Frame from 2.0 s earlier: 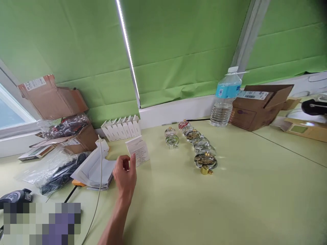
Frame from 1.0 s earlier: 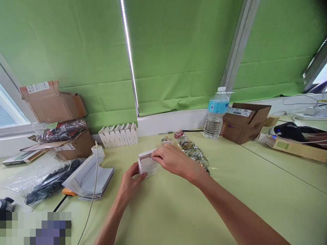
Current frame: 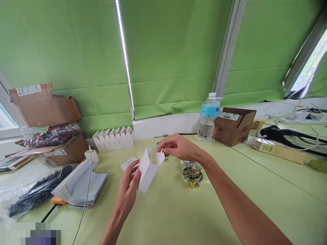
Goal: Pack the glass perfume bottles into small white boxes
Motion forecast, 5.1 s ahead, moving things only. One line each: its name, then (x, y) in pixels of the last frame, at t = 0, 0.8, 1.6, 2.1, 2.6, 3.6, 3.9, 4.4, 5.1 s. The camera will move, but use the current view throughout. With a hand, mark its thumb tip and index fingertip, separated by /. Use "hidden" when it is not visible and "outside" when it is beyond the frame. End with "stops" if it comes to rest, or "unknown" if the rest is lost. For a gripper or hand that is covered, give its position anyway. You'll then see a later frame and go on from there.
white folded cardboard insert: (149, 170) (153, 173) (135, 161) (106, 159) (90, 170) (88, 181) stops
left hand: (138, 169)/(140, 161) (141, 171)/(146, 175) (136, 170)/(127, 160) (105, 170)/(100, 165) (90, 177)/(81, 173) (86, 188)/(79, 191) (91, 183)/(79, 183) (116, 178)/(113, 173) (124, 173)/(127, 170)
right hand: (163, 152)/(158, 154) (156, 151)/(151, 153) (150, 151)/(147, 151) (151, 151)/(149, 150) (151, 154)/(150, 154) (152, 160)/(150, 160) (151, 161)/(150, 162) (143, 173)/(141, 171) (138, 175)/(137, 167)

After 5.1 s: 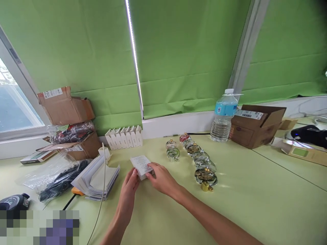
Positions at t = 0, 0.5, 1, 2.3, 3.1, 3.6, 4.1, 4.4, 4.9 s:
small white printed box: (142, 166) (141, 166) (144, 161) (143, 150) (142, 137) (143, 135) stops
left hand: (135, 170)/(137, 168) (142, 174)/(141, 168) (147, 177)/(147, 171) (139, 171)/(143, 175) (142, 170)/(144, 176) (143, 171)/(144, 176) (144, 171)/(144, 176) (144, 173)/(143, 176) (147, 178)/(145, 179)
right hand: (148, 174)/(147, 165) (146, 170)/(147, 175) (149, 177)/(147, 172) (145, 158)/(150, 162) (144, 144)/(147, 143) (145, 145)/(146, 142) (145, 146)/(147, 142) (148, 150)/(150, 143) (150, 165)/(150, 156)

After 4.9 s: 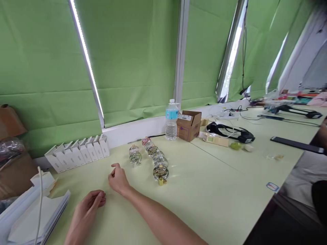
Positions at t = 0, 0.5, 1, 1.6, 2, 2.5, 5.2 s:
round glass perfume bottle: (161, 173) (161, 173) (161, 173) (161, 173) (160, 172) (157, 167) hidden
left hand: (105, 194)/(104, 195) (108, 196)/(106, 194) (108, 196)/(106, 194) (108, 196)/(106, 195) (108, 196)/(106, 196) (108, 195)/(106, 195) (120, 195)/(121, 200)
right hand: (111, 177)/(111, 167) (115, 206)/(111, 201) (134, 197)/(131, 202) (169, 170)/(166, 165) (163, 173)/(161, 168) (160, 165)/(162, 167) unknown

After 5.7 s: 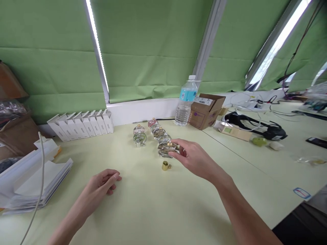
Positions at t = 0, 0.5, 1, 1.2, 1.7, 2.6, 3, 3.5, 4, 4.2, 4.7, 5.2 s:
small white printed box: (108, 122) (108, 122) (108, 122) (108, 122) (108, 122) (108, 122) (108, 121) (110, 121) (101, 153) (97, 156) (121, 162) (121, 162)
round glass perfume bottle: (168, 150) (171, 154) (170, 156) stops
left hand: (120, 173)/(122, 176) (119, 174)/(121, 177) (117, 174)/(119, 179) (115, 174)/(117, 179) (118, 173)/(119, 177) (113, 170)/(116, 175) (112, 169)/(114, 175) (111, 169)/(113, 175) (103, 167)/(95, 158) (103, 167)/(101, 163) (113, 177)/(117, 167) (75, 166)/(81, 157)
right hand: (172, 152)/(169, 145) (174, 154)/(172, 149) (172, 156)/(171, 153) (172, 156)/(170, 153) (175, 148)/(179, 153) (118, 163)/(117, 161) (105, 135)/(105, 128) (102, 129)/(103, 130) (87, 163)/(79, 163) (86, 176)/(75, 172) (122, 190)/(123, 198) (120, 198)/(120, 206)

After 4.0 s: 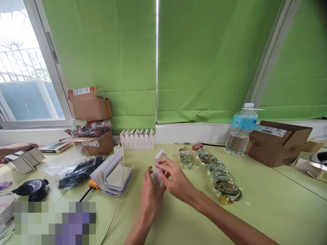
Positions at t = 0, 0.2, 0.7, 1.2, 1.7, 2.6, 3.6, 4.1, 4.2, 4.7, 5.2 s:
small white printed box: (159, 167) (159, 168) (175, 179) (176, 180) (176, 180) (176, 180) (176, 180) (176, 180) (176, 180) (176, 180) (173, 186)
white folded cardboard insert: (119, 176) (119, 176) (119, 176) (119, 176) (120, 173) (115, 169) (173, 193) (184, 189) (181, 186) (190, 184) (196, 172)
left hand: (164, 179)/(155, 169) (164, 180)/(160, 175) (173, 191)/(173, 184) (149, 172)/(150, 166) (112, 172)/(110, 168) (103, 164)/(102, 161) (153, 184)/(155, 177) (178, 188)/(174, 179) (178, 186)/(167, 172) (176, 187)/(168, 172) (176, 187)/(171, 171)
right hand: (160, 172)/(153, 170) (167, 181)/(158, 176) (184, 207)/(185, 216) (183, 214)/(181, 223) (182, 218)/(180, 224) (181, 219)/(179, 226) (190, 221)/(184, 217) (200, 201)/(185, 192) (202, 196)/(185, 186) (205, 186)/(197, 178) (213, 177)/(207, 169)

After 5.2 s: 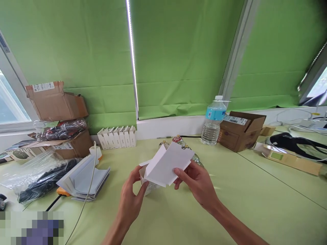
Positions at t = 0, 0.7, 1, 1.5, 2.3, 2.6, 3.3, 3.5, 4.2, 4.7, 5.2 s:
small white printed box: (148, 181) (159, 191) (159, 191) (160, 189) (160, 190) (160, 190) (159, 188) (157, 185) (156, 182) (141, 171) (142, 169)
white folded cardboard insert: (168, 165) (167, 169) (167, 170) (166, 171) (165, 173) (164, 174) (159, 176) (156, 176) (155, 176) (141, 163) (141, 162)
left hand: (147, 183)/(143, 167) (150, 190)/(146, 172) (149, 192)/(148, 174) (150, 192)/(150, 176) (150, 193)/(151, 179) (150, 194)/(150, 177) (149, 192)/(144, 170) (147, 190)/(143, 169) (151, 191)/(150, 177) (139, 179)/(137, 169) (141, 180)/(136, 169)
right hand: (176, 170)/(174, 163) (175, 171)/(173, 166) (176, 171)/(173, 162) (179, 171)/(176, 157) (181, 175)/(176, 169) (179, 176)/(175, 170) (175, 182)/(169, 178) (171, 182)/(165, 179) (169, 185)/(160, 175) (167, 187)/(159, 179) (174, 157)/(171, 150)

